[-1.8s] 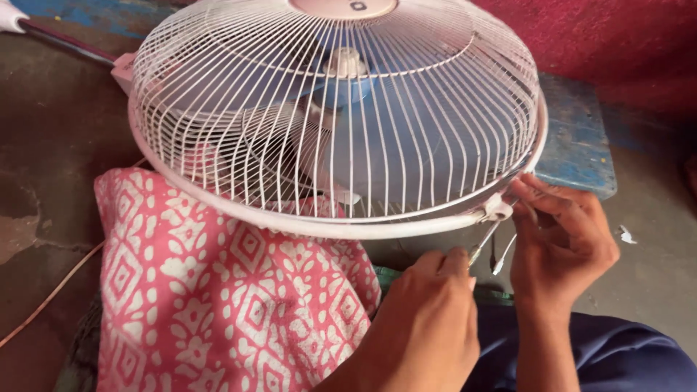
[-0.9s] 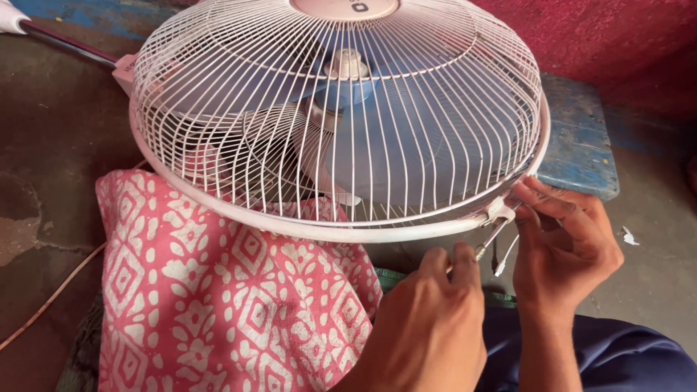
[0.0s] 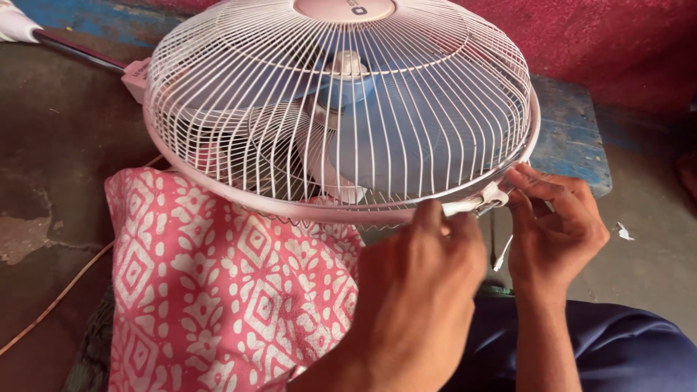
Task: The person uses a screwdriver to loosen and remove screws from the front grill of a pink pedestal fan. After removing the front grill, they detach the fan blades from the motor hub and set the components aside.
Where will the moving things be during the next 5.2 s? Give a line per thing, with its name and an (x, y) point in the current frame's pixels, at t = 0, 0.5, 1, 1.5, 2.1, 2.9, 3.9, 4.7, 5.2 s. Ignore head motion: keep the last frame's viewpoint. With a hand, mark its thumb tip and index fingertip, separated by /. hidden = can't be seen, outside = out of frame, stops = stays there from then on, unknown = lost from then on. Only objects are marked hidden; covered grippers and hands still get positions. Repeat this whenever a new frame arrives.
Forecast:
screwdriver with clear handle: (457, 221) (474, 225) (474, 225) (474, 231) (465, 238) (478, 228) (475, 225) (466, 248) (479, 261)
left hand: (450, 273)/(451, 229) (471, 276)/(474, 230) (462, 279)/(467, 230) (467, 260)/(453, 246) (454, 261)/(441, 269) (435, 288)/(442, 257) (461, 262)/(445, 242) (488, 275)/(470, 274) (491, 248)/(483, 285)

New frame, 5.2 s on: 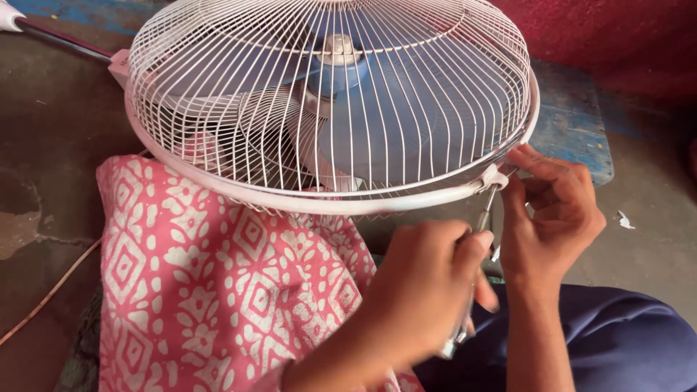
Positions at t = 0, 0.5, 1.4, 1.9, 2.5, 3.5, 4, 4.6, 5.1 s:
screwdriver with clear handle: (475, 256) (466, 240) (463, 225) (468, 223) (463, 229) (481, 210) (480, 208) (474, 211) (482, 207)
left hand: (487, 244)/(478, 281) (475, 264)/(457, 236) (444, 277)/(452, 229) (445, 276)/(450, 228) (464, 254)/(453, 235) (454, 263)/(458, 221) (458, 263)/(464, 242) (447, 258)/(453, 235) (450, 250)/(452, 215)

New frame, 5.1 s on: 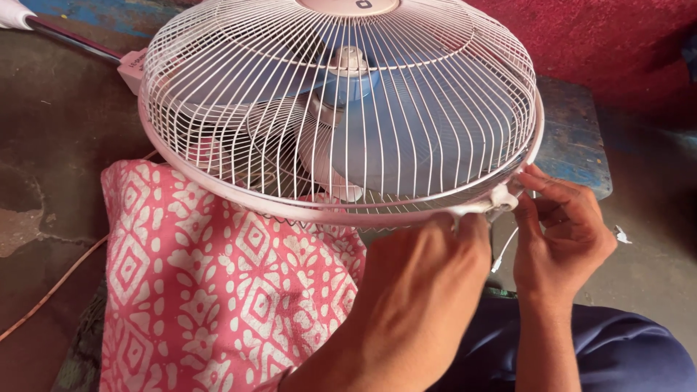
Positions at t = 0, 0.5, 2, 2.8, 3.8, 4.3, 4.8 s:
screwdriver with clear handle: (491, 217) hidden hidden (548, 217) (519, 198) (516, 198) (518, 203)
domed wire front grill: (341, 91) (341, 91) (341, 91) (341, 91) outside outside (151, 6)
white plastic grill rim band: (341, 218) (337, 229) (284, 208) (111, 177) (112, 238) (26, 38) outside
left hand: (457, 259)/(460, 225) (455, 277)/(468, 223) (517, 251)/(488, 204) (417, 200)/(443, 129) outside outside outside
right hand: (516, 194)/(527, 178) (528, 197)/(535, 187) (511, 217)/(501, 182) (543, 178)/(522, 157) (466, 188)/(475, 162) (465, 190)/(473, 166) (468, 195)/(478, 174)

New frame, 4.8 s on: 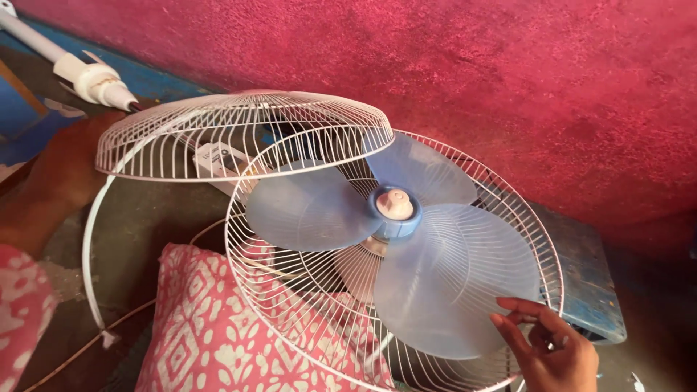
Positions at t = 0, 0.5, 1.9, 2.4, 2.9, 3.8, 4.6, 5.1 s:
domed wire front grill: (246, 135) (202, 111) stops
white plastic grill rim band: (114, 174) (104, 120) stops
pink pedestal fan with blue blades: (392, 226) (392, 226) (392, 226) (392, 226) (404, 256) (395, 251) (397, 250) (393, 242)
left hand: (133, 148)/(128, 129) (299, 236)/(320, 150) (348, 202)/(337, 155) (400, 270)/(389, 217) (417, 308)/(394, 226) (431, 302)/(387, 213) (449, 388)/(433, 364) outside/(455, 377)
right hand: (497, 326)/(506, 305) (511, 321)/(515, 308) unknown

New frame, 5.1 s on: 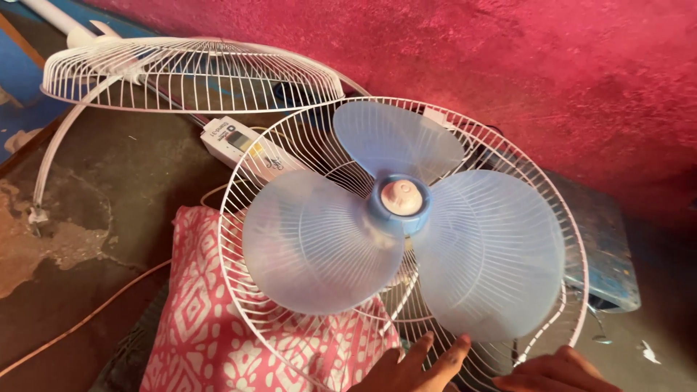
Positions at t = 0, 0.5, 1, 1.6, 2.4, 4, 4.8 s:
pink pedestal fan with blue blades: (400, 216) (402, 219) (412, 237) (427, 218) (435, 198) (469, 109) (471, 125)
left hand: (446, 380)/(455, 352) (427, 381)/(422, 361) (327, 368)/(305, 362) outside/(528, 109) (690, 71)/(516, 103) outside (333, 156)/(356, 111)
right hand: (543, 353)/(546, 341) (583, 307)/(586, 308) (629, 245)/(628, 260) (681, 202)/(670, 225) outside outside outside

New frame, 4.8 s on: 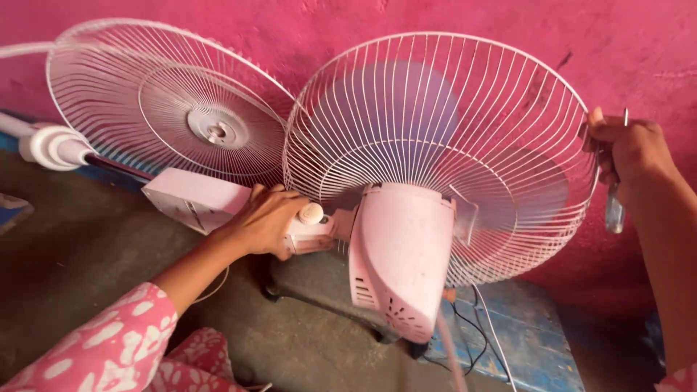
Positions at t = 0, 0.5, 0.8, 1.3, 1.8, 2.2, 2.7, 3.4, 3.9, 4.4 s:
screwdriver with clear handle: (617, 191) (614, 201) (617, 210) (575, 273) (559, 203) (533, 211) (533, 213) stops
pink pedestal fan with blue blades: (401, 218) (406, 230) (404, 241) (393, 278) (408, 280) (401, 274) stops
left hand: (283, 256)/(301, 214) (267, 276)/(288, 230) (246, 280)/(283, 232) (259, 312)/(296, 247) (313, 274)/(324, 248) (296, 263)/(316, 250) (286, 254)/(318, 242) (297, 260)/(296, 245) (296, 268)/(308, 242) (311, 261)/(300, 247)
right hand: (594, 118)/(589, 132) (589, 130)/(587, 142) (585, 148)/(587, 160) (556, 195)/(561, 208) (509, 146)/(494, 129) (490, 152)/(480, 143) (491, 149)/(480, 143) (488, 144)/(483, 137) stops

